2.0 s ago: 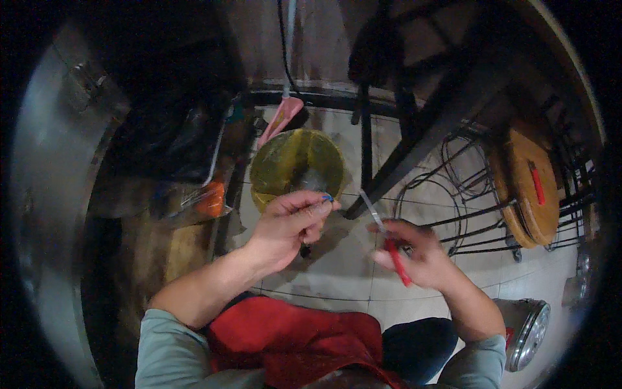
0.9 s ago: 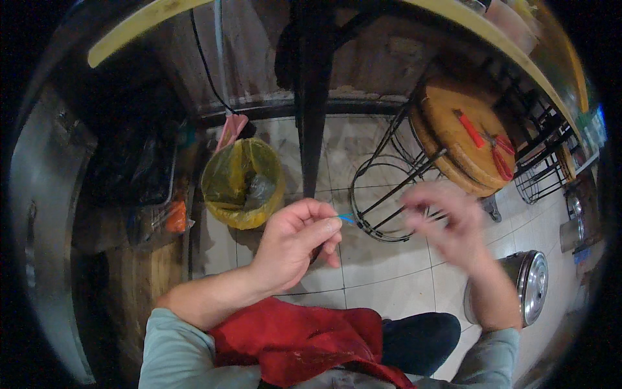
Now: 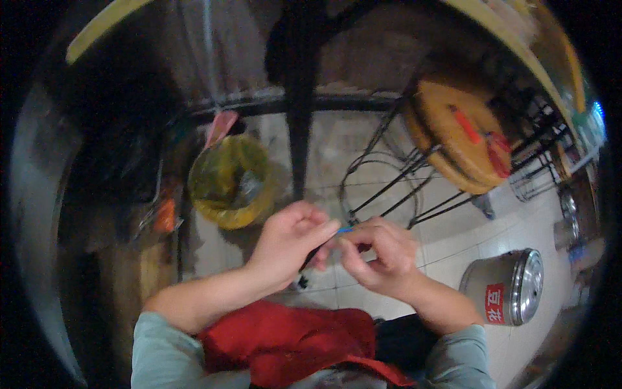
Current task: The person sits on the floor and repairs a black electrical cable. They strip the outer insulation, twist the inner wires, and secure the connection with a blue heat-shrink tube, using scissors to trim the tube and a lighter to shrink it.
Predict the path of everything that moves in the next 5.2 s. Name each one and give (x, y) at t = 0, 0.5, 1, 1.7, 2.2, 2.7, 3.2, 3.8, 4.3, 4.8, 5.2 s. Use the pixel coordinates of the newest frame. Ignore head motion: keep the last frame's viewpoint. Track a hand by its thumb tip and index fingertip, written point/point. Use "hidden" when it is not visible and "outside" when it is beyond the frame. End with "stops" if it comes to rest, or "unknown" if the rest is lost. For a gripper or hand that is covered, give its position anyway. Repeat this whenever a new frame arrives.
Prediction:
red lighter: (465, 124) (465, 124) (465, 124) (465, 124) (459, 122) (439, 185) (375, 235) (352, 234) (341, 239) (340, 242) (337, 246)
black cord with plug and blue wire end: (339, 231) (331, 223) (333, 227) (323, 233) (338, 225) (333, 242) (336, 241) (315, 216) (321, 231) stops
left hand: (328, 233)/(328, 230) (321, 229)/(324, 232) (320, 225)/(328, 232) (315, 231)/(320, 236) (330, 228)/(336, 233) (324, 237)/(328, 241) (329, 240)/(336, 248) (309, 228)/(314, 219) (312, 235)/(310, 232) stops
right hand: (347, 244)/(353, 241) (355, 236)/(354, 216) (355, 229)/(348, 223) (354, 224)/(347, 222) (467, 132)/(473, 127) (417, 199)/(418, 179) (343, 243)/(346, 239) (352, 217)/(339, 227) (324, 241)/(341, 246) (339, 222)/(329, 245) (340, 224)/(327, 228)

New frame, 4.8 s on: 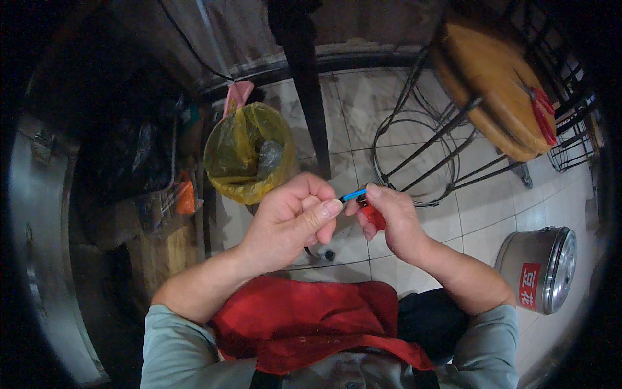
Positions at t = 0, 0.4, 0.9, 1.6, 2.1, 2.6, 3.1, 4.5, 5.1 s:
black cord with plug and blue wire end: (344, 198) (342, 200) (343, 202) (345, 201) (344, 203) (343, 210) stops
left hand: (335, 202)/(334, 202) (333, 204)/(331, 204) (336, 207)/(335, 207) (335, 203)/(340, 213) (337, 207)/(338, 211) (340, 218)/(333, 212) (336, 217)/(328, 211) (331, 220)/(323, 211) (332, 221)/(324, 213)
right hand: (369, 189)/(359, 216) (370, 192)/(356, 196) (371, 193)/(360, 199) (373, 196)/(361, 203) (374, 194)/(361, 203) (374, 195)/(360, 201) (374, 200)/(363, 207) (349, 220)/(359, 221) (348, 219)/(360, 222)

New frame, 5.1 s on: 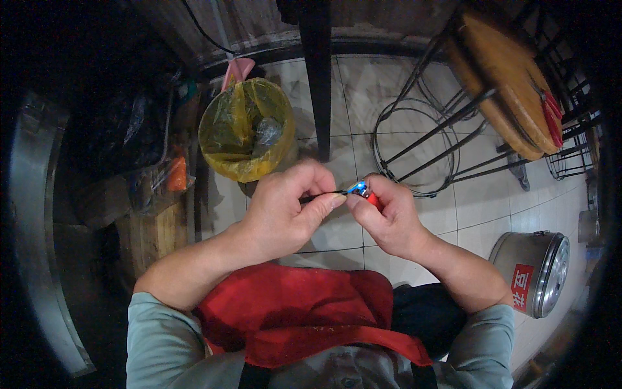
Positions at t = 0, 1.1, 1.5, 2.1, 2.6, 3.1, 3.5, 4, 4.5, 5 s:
red lighter: (371, 199) (373, 200) (371, 200) (370, 199) (371, 200) (375, 200) (534, 88) stops
black cord with plug and blue wire end: (343, 193) (347, 187) (346, 183) (345, 187) (346, 191) (350, 191) (349, 187) (344, 214) (353, 233) (347, 246)
left hand: (335, 203)/(327, 193) (339, 190)/(338, 195) (338, 188)/(338, 192) (339, 193)/(336, 192) (339, 202)/(333, 196) (338, 203)/(333, 198) (341, 194)/(346, 194) (347, 222)/(350, 216) (345, 239)/(342, 238) (347, 249)/(345, 248)
right hand: (352, 202)/(363, 206) (353, 202)/(364, 207) (351, 203)/(360, 206) (350, 204)/(358, 205) (351, 202)/(360, 205) (350, 206)/(362, 209) (521, 96)/(524, 90) (450, 168)/(448, 147) (374, 236)/(372, 231) (400, 189)/(397, 186)

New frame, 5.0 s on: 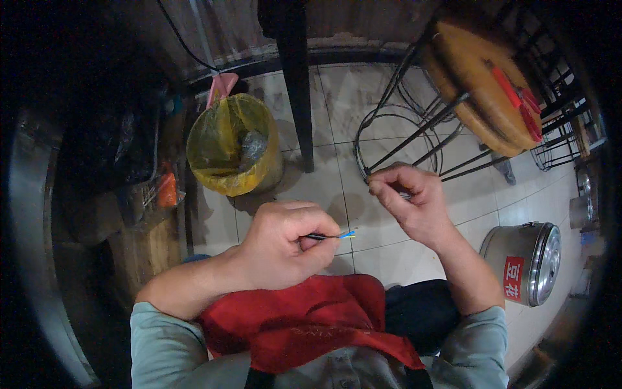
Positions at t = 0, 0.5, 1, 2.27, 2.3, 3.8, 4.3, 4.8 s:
black cord with plug and blue wire end: (332, 236) (315, 217) (322, 216) (319, 218) (318, 219) (311, 200) (311, 200) (320, 206)
left hand: (332, 239)/(330, 238) (312, 228)/(314, 218) (321, 225)/(321, 218) (324, 225)/(320, 224) (324, 224)/(319, 224) (305, 208)/(307, 203) (304, 208)/(309, 196) (316, 212)/(315, 207)
right hand: (381, 184)/(378, 181) (309, 153)/(305, 154) (346, 205)/(348, 206) (346, 213)/(348, 213) (345, 212)/(348, 210) (331, 210)/(331, 205) (337, 207)/(335, 197) (336, 216)/(343, 212)

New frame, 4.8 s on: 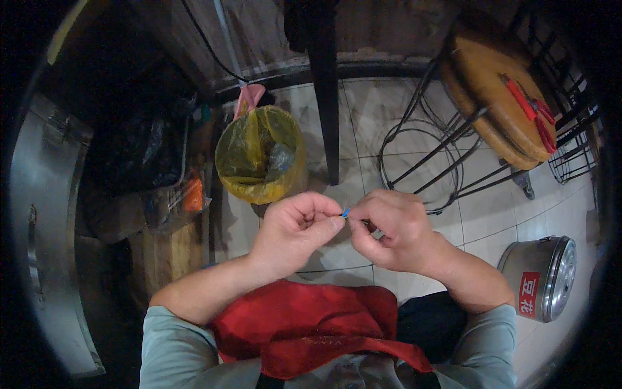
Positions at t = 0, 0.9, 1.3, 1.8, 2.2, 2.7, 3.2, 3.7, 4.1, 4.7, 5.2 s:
black cord with plug and blue wire end: (343, 216) (292, 188) (323, 196) (316, 179) (331, 191) (324, 181) (345, 202) (345, 205) (348, 209) (346, 213) (222, 182)
left hand: (339, 222)/(338, 217) (285, 196)/(294, 188) (319, 207)/(324, 201) (310, 191)/(317, 188) (320, 200)/(326, 195) (316, 186)/(330, 188) (333, 210)/(341, 204) (335, 210)/(341, 204) (339, 216)/(342, 210) (333, 212)/(341, 213) (215, 188)/(222, 180)
right hand: (358, 226)/(365, 222) (319, 166)/(315, 162) (337, 196)/(338, 192) (356, 201)/(359, 196) (540, 109)/(541, 101) (534, 130)/(532, 123) (362, 207)/(361, 204) (355, 216)/(353, 215) (367, 204)/(362, 200) (355, 219)/(361, 217) (254, 95)/(260, 78)

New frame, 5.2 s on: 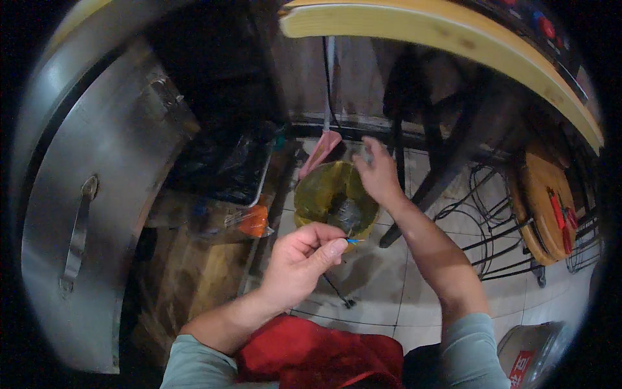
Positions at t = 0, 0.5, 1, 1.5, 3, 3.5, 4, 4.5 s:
black cord with plug and blue wire end: (347, 241) (334, 232) (324, 227) (421, 222) (419, 226) (418, 228) (417, 231) (409, 232)
thick black electrical cable: (328, 86) (318, 86) (314, 137) (457, 154) (435, 128) (435, 128) (431, 133) (417, 140)
left hand: (341, 246)/(344, 239) (327, 242)/(332, 233) (319, 233)/(325, 229) (415, 213)/(411, 186) (417, 214)/(413, 205) (415, 218)/(408, 209) (414, 227)/(409, 216) (406, 233)/(405, 216)
right hand: (359, 156)/(366, 141) (331, 138)/(344, 127) (339, 166)/(322, 177) (424, 232)/(408, 206) (435, 233)/(431, 223) (428, 240)/(433, 223) (429, 241)/(432, 232) (420, 229)/(419, 233)

